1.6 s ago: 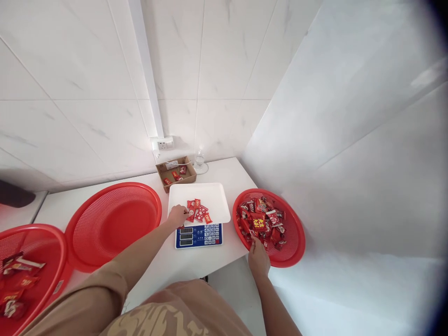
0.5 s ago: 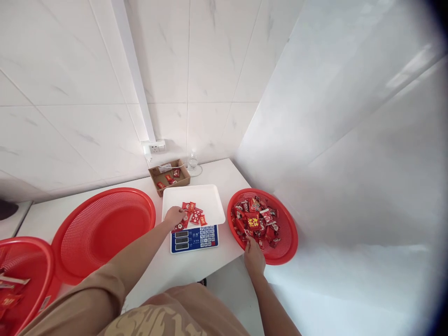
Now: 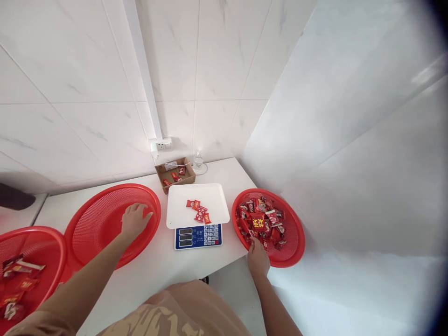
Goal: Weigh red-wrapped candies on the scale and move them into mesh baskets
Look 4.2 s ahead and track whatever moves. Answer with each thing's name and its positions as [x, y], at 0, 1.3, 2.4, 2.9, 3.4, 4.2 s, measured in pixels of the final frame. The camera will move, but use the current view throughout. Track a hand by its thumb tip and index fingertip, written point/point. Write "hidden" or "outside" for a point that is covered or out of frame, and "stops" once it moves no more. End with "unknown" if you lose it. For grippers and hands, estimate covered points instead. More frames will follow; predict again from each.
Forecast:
handful of red candies: [134, 217] [122, 230] stops
handful of red candies: [200, 212] [186, 203] hidden hidden [137, 237] [137, 237]
left hand: [152, 211]/[149, 208] [188, 206]/[189, 206] unknown
right hand: [254, 244]/[251, 238] [254, 244]/[251, 238] [242, 221]/[250, 215] [239, 233]/[251, 230] unknown

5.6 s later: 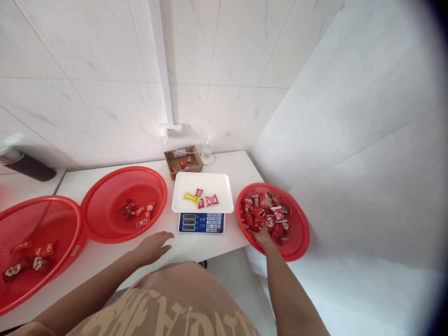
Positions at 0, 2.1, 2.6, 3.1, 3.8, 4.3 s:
red and white candy: hidden hidden hidden hidden [211, 202] [202, 195]

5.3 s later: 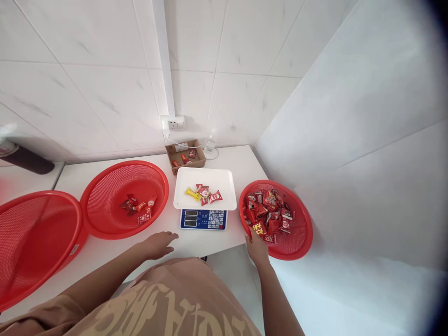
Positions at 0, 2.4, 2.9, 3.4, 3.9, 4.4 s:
left hand: [172, 250]/[178, 239] [174, 244]/[180, 235] [173, 245]/[179, 235] [167, 247]/[174, 236] [171, 250]/[178, 239] [188, 214]/[190, 215]

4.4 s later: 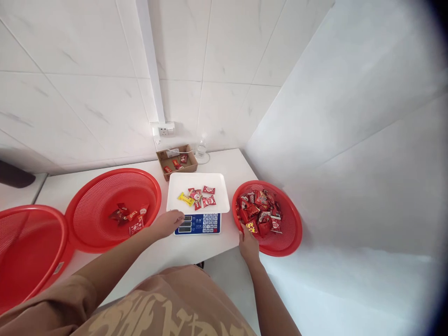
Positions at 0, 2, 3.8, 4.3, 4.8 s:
red mesh basket: [113, 209] [113, 209] [99, 194] [71, 195] [34, 196]
right hand: [242, 232]/[242, 224] [242, 232]/[242, 224] [249, 245]/[252, 237] stops

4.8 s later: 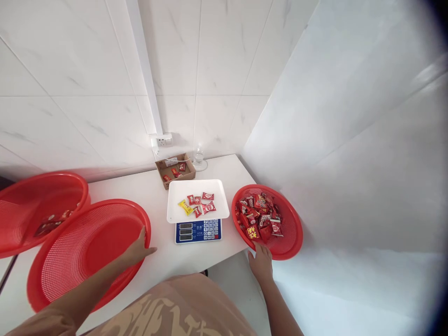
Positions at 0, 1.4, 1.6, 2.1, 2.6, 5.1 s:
yellow-wrapped candy: [185, 207] [183, 209] [183, 209] [143, 203] [136, 213] [136, 213]
red and white candy: [209, 207] [209, 207] [209, 207] [209, 207] [209, 207] [142, 226]
right hand: [251, 250]/[253, 241] [252, 250]/[252, 242] [252, 250]/[253, 242] [252, 250]/[253, 242] [253, 250]/[252, 241] [273, 228]/[270, 220]

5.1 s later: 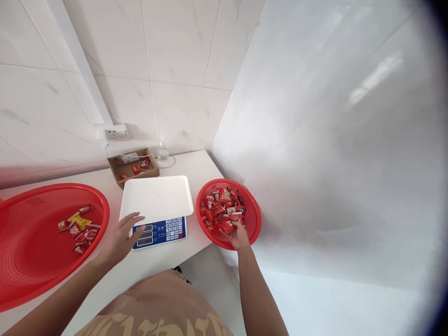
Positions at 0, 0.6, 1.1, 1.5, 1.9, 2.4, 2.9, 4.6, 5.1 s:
dark red candy packet: [228, 225] [167, 217] [142, 207] stops
large red candy packets: [226, 229] [177, 238] [165, 224] [164, 216] [160, 200] stops
left hand: [143, 227]/[145, 221] [166, 209]/[171, 213] [132, 216]/[135, 217] [126, 239]/[133, 243] [121, 246]/[126, 247] [132, 240]/[134, 241] [128, 238]/[130, 241] [120, 246]/[123, 246] [121, 247]/[123, 246]
right hand: [232, 221]/[230, 214] [178, 228]/[173, 219] [165, 209]/[163, 212] [164, 205]/[164, 205] [177, 207]/[184, 200] unknown

